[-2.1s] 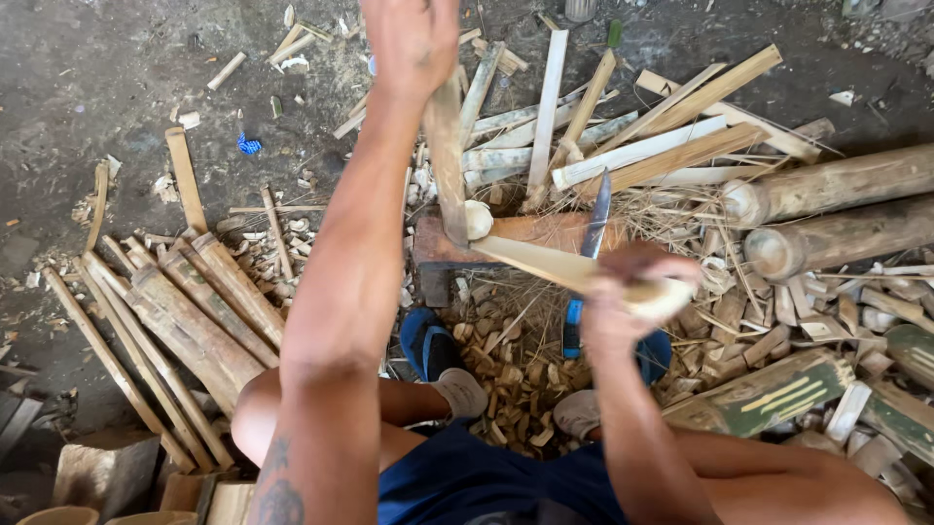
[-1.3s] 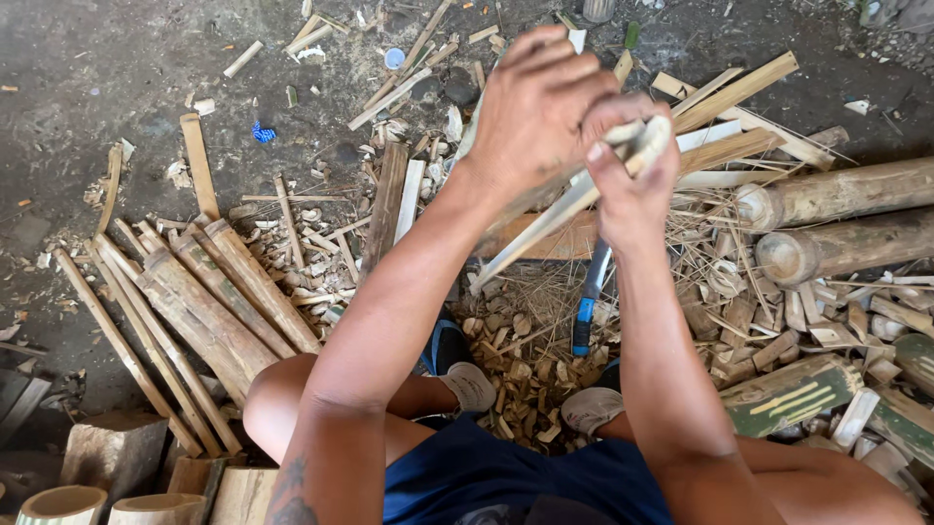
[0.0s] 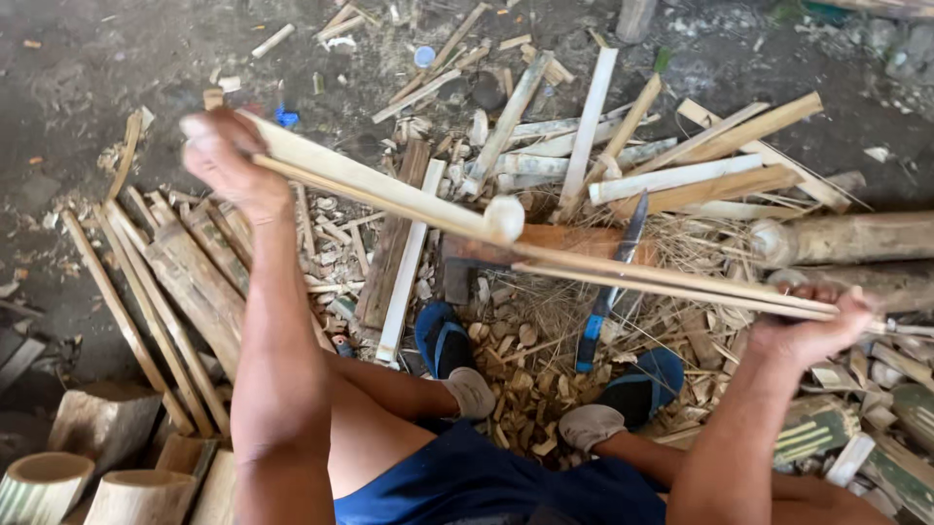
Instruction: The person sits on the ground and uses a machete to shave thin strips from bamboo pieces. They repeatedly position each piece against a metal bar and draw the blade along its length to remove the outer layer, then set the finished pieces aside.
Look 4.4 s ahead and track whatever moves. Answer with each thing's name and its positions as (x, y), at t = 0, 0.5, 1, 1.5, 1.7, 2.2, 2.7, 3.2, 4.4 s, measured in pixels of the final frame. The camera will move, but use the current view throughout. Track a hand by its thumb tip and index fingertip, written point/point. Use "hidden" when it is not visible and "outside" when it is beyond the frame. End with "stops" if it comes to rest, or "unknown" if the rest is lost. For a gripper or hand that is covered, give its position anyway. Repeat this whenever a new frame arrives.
blue-handled machete: (613, 277) (613, 277) (613, 277) (628, 257) (629, 281) (902, 146) (911, 135) outside (666, 122)
wide split bamboo piece: (365, 182) (275, 123) (222, 113) (505, 175) (582, 187) (598, 174) (603, 198) (613, 183) (758, 118)
pale bamboo slat: (679, 287) (506, 258) (445, 232) stops
left hand: (196, 121)/(237, 135) (186, 272)/(203, 237) (199, 185)/(250, 175) (479, 161)/(494, 180) (615, 125)/(596, 112) (617, 188)/(593, 145) (620, 218)/(600, 192) (599, 222)/(585, 191) (721, 179)/(717, 162)
right hand: (857, 269)/(848, 279) (507, 207)/(525, 191) (478, 129)/(478, 122) (593, 320)/(624, 317) (593, 327)/(611, 323) (678, 252)/(699, 231) (666, 250)/(700, 189) (703, 234)/(722, 215) (691, 244)/(703, 221)

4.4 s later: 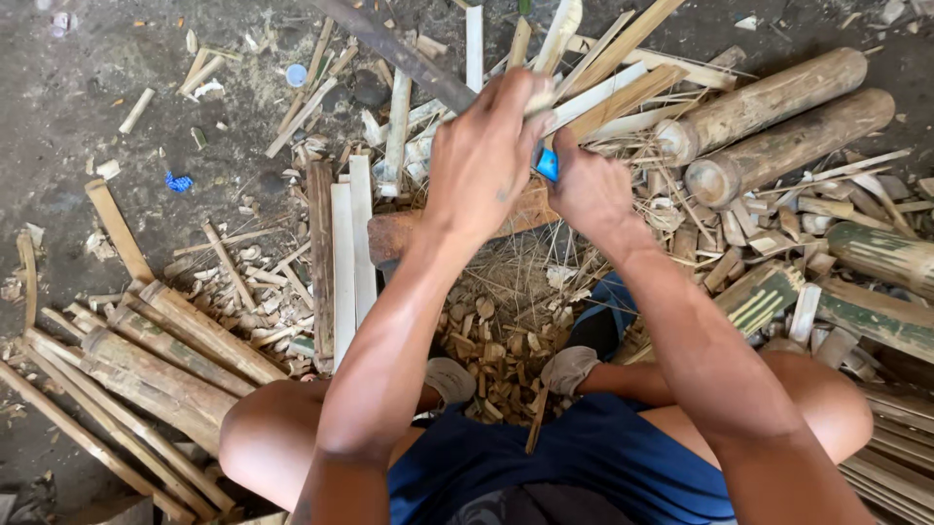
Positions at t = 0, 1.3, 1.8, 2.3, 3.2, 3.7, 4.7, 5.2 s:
blue-handled machete: (438, 80) (523, 162) (606, 133) (562, 167) (387, 133) (393, 141) (392, 95) (390, 95)
wide split bamboo piece: (555, 47) (548, 103) (551, 113) (460, 79) (451, 172) (460, 179) (471, 174) (476, 168)
brown-skinned bamboo slat: (514, 90) (337, 269) stops
left hand: (535, 114)/(526, 99) (463, 162)/(459, 146) (538, 199)/(515, 175) (458, 189)/(433, 147) (480, 208)/(434, 129) (485, 219)/(450, 132) (487, 212)/(447, 132) (484, 205)/(436, 137)
right hand: (566, 177)/(569, 153) (528, 237)/(537, 232) (583, 229)/(589, 230) (543, 241)/(545, 250) (493, 228)/(480, 171) (504, 240)/(495, 212) (532, 227)/(548, 211) (544, 215)/(555, 190)

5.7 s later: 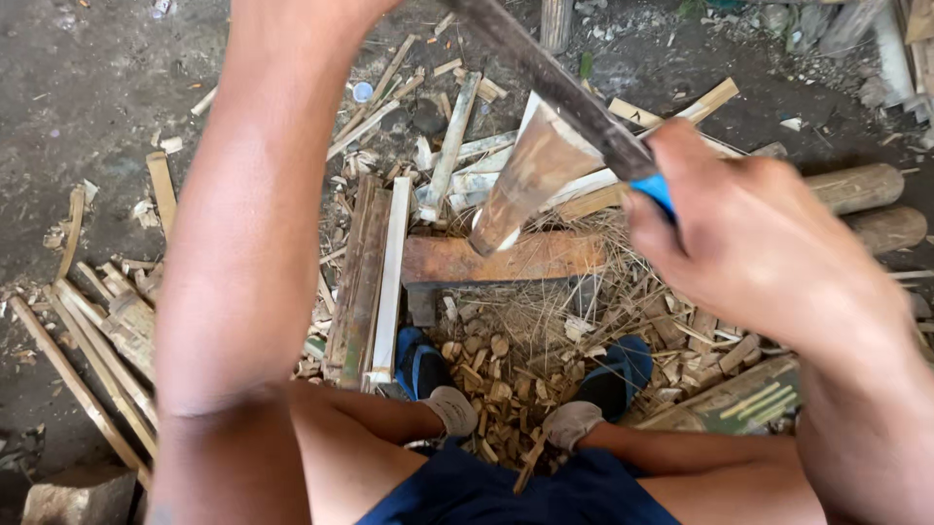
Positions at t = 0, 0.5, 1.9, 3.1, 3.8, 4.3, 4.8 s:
blue-handled machete: (552, 83) (562, 227) (482, 223) (532, 222) (476, 157) (491, 235) (491, 242)
wide split bamboo piece: (528, 175) (538, 203) (633, 147) (498, 105) (454, 162) (461, 157) (469, 166)
left hand: outside/(435, 19) (494, 101)/(439, 136) (492, 168)/(485, 169) (514, 70)/(522, 71) (423, 60)/(384, 26) (444, 45)/(404, 11) (455, 52)/(429, 17)
right hand: (639, 207)/(652, 196) (585, 248)/(582, 225) (521, 269)/(521, 251) (540, 252)/(546, 236) (512, 228)/(515, 214) (494, 259)/(503, 254) (497, 265)/(504, 266)

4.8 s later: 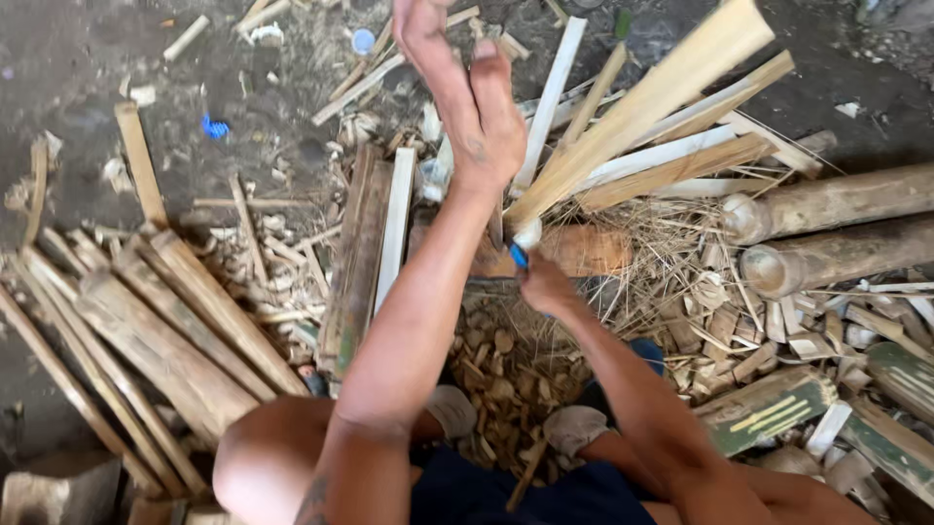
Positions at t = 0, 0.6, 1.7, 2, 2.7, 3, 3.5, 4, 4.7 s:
blue-handled machete: (511, 245) (560, 176) (488, 184) (495, 233) (511, 260) (513, 249) (503, 250) (495, 226) (463, 177)
wide split bamboo piece: (496, 211) (498, 102) (480, 232) (457, 237) (454, 221) (468, 217) (468, 202) (469, 210) (469, 198)
thin yellow bamboo strip: (642, 114) (636, 103) (514, 139) stops
left hand: (482, 54)/(447, 6) (516, 61)/(488, 14) (480, 210)/(458, 194) (438, 223)/(413, 207) (410, 179)/(394, 166) (439, 209)/(417, 141) (459, 166)/(439, 151) (472, 167)/(437, 148) (452, 139)/(416, 136)
right hand: (516, 273)/(524, 273) (552, 237)/(554, 250) (555, 335)/(528, 337) (536, 323)/(529, 331) (519, 303)/(512, 300) (532, 296)/(525, 320) (509, 309)/(510, 319) (523, 312)/(521, 322) (509, 290)/(501, 299)

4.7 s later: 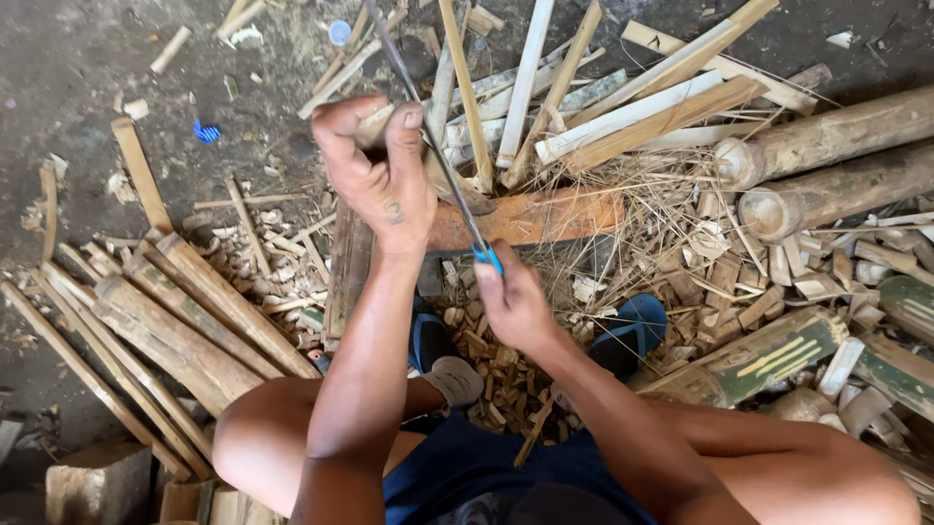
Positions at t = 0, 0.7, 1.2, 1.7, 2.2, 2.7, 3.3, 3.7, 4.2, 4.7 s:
blue-handled machete: (438, 153) (513, 228) (505, 228) (504, 227) (521, 232) (520, 234) (507, 228) (513, 232) (510, 225) (457, 170)
wide split bamboo piece: (430, 163) (432, 163) (438, 153) (401, 151) (439, 85) (422, 131) (416, 165) (432, 173) (422, 167) (416, 141)
left hand: (408, 106)/(373, 107) (391, 76)/(360, 75) (419, 82)/(378, 63) (367, 98)/(306, 87) (409, 88)/(376, 38) (444, 135)/(440, 128) (360, 115)/(386, 106) (384, 120)/(409, 117) (358, 108)/(389, 93) (450, 142)/(369, 85)
right hand: (490, 260)/(485, 271) (524, 260)/(528, 289) (519, 266)/(516, 285) (509, 266)/(507, 282) (537, 281)/(536, 304) (532, 283)/(534, 303) (512, 270)/(512, 291) (525, 288)/(524, 306) (523, 283)/(524, 302) (505, 287)/(498, 301)

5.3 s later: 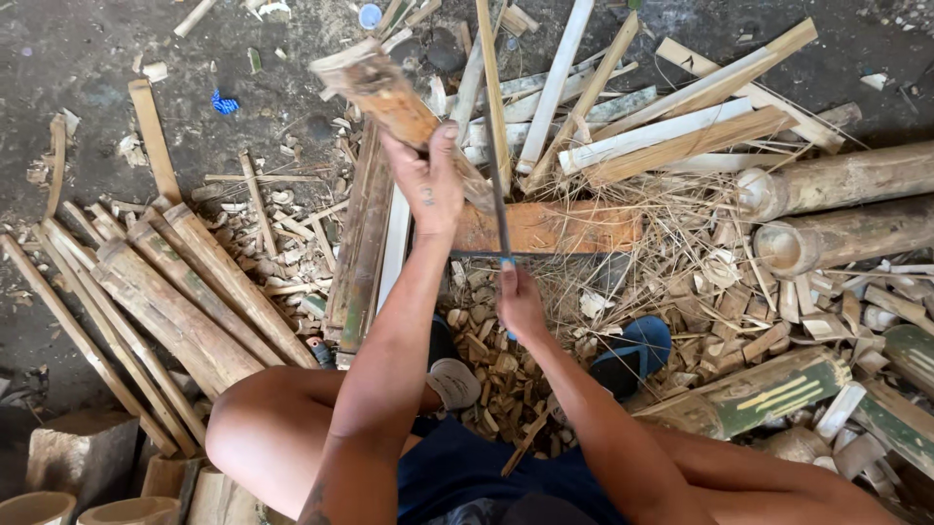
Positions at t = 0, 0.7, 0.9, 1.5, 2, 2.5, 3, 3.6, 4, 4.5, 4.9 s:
blue-handled machete: (501, 211) (377, 233) (331, 287) (329, 275) (386, 210) (583, 159) (662, 142) (672, 147) (622, 123) (595, 86) (571, 88)
wide split bamboo piece: (409, 124) (264, 199) (230, 278) (249, 282) stops
brown-skinned bamboo slat: (368, 255) (368, 255) (368, 255) (368, 255) (351, 196) (422, 117) (608, 200) (614, 224) (620, 220) (618, 205) (595, 211)
left hand: (449, 125)/(404, 106) (307, 232)/(262, 231) (267, 301)/(230, 306) (310, 297)/(312, 289) (372, 262)/(357, 258) (461, 136)/(419, 87) (608, 238)/(607, 160) (605, 249)/(611, 181) (601, 241)/(602, 186) (608, 236)/(585, 185) (577, 228)/(532, 158)
right hand: (513, 267)/(505, 287) (430, 286)/(436, 302) (382, 317)/(397, 333) (375, 314)/(391, 326) (426, 289)/(433, 291) (576, 259)/(582, 244) (668, 305)/(672, 243) (667, 319)/(680, 260) (682, 312)/(701, 301) (698, 294)/(704, 289) (696, 264)/(709, 209)

